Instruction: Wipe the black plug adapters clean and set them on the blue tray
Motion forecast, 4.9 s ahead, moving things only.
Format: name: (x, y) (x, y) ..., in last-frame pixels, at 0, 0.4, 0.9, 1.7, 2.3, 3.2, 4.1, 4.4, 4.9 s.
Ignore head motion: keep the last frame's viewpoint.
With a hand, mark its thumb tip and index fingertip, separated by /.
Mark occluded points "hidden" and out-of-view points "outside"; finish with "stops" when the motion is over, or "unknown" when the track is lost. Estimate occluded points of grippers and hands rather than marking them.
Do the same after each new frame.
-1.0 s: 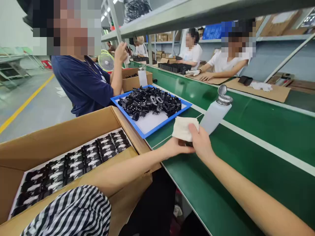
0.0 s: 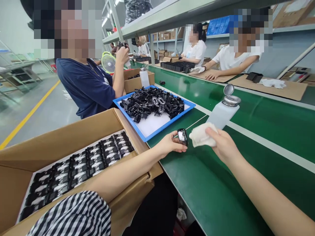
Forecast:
white wiping cloth: (202, 135) (202, 134) (195, 141) (198, 137) stops
black adapter body: (181, 137) (187, 151) (194, 158) (194, 158) (192, 147) (191, 147) stops
black two-pin plug cap: hidden hidden hidden (181, 127) (198, 139) (191, 144) stops
left hand: (188, 149)/(186, 136) (193, 163)/(191, 148) (152, 126)/(153, 122) (180, 135)/(185, 133) (194, 155)/(191, 145) (189, 153)/(189, 142) (186, 152)/(186, 148) (186, 151)/(185, 150) (187, 151)/(184, 148)
right hand: (203, 128)/(198, 131) (204, 127)/(199, 125) (202, 134)/(198, 131) (198, 130)/(190, 131) (199, 141)/(198, 141) (193, 149)/(189, 143) (191, 152)/(190, 147) stops

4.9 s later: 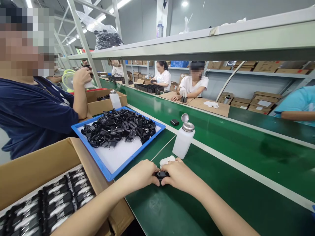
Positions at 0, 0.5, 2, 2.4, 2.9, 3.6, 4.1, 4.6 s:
black adapter body: (161, 176) (163, 176) (164, 177) (163, 176) (162, 175) (162, 167) (159, 162) (159, 164)
black adapter body: (175, 122) (175, 122) (175, 122) (175, 122) (220, 148) (234, 142) (158, 187) (158, 186)
black two-pin plug cap: (161, 174) (163, 173) (162, 177) (164, 173) (163, 169) (162, 161) (160, 161) (162, 162)
left hand: (159, 182)/(156, 179) (159, 184)/(153, 180) (160, 187)/(156, 184) (159, 180)/(157, 180) (163, 178)/(161, 171) (160, 169)/(161, 161) (160, 163)/(162, 159) (161, 164)/(163, 158)
right hand: (161, 182)/(163, 176) (160, 183)/(162, 178) (167, 179)/(164, 179) (166, 184)/(167, 176) (217, 143)/(226, 141) (232, 140)/(232, 138) (156, 193)/(152, 177) (175, 166)/(177, 162)

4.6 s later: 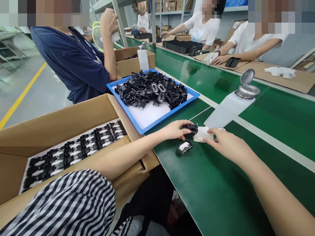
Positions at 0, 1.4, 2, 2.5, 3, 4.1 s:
black adapter body: (190, 130) (194, 129) (202, 129) (190, 130) stops
black two-pin plug cap: hidden hidden hidden hidden (138, 105) (208, 135)
left hand: (190, 131)/(193, 126) (186, 134)/(186, 129) (192, 130)/(193, 130) (121, 100)/(125, 97) (136, 101)/(137, 103) (181, 131)/(179, 125)
right hand: (206, 136)/(209, 133) (191, 130)/(187, 128) (191, 130)/(191, 131) (203, 131)/(200, 117) unknown

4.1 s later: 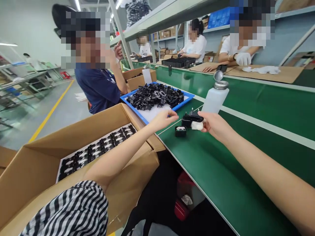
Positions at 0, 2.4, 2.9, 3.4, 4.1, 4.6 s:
black adapter body: (181, 132) hidden hidden (191, 129) (188, 132) (186, 131)
black two-pin plug cap: (196, 117) hidden hidden (192, 128) (188, 130) (186, 127)

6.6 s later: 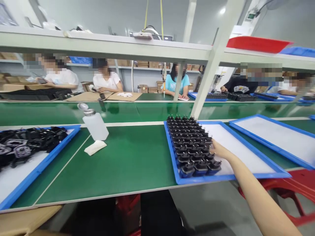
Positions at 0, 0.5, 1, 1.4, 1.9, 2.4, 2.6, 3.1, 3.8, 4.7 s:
white wiping cloth: (95, 147) (95, 147) (95, 147) (104, 145) (98, 144) (100, 139) (116, 114) (87, 107) stops

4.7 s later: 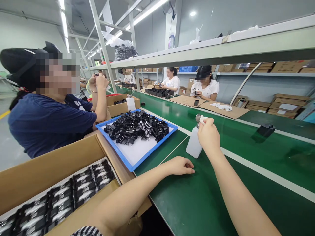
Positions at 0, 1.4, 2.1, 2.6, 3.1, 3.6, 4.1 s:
white wiping cloth: (203, 120) (203, 120) (214, 122) (205, 119) (203, 121) stops
right hand: (201, 123)/(202, 123) (202, 123)/(203, 121) (219, 118)/(219, 117) (209, 121)/(204, 116) (205, 123)/(200, 118) stops

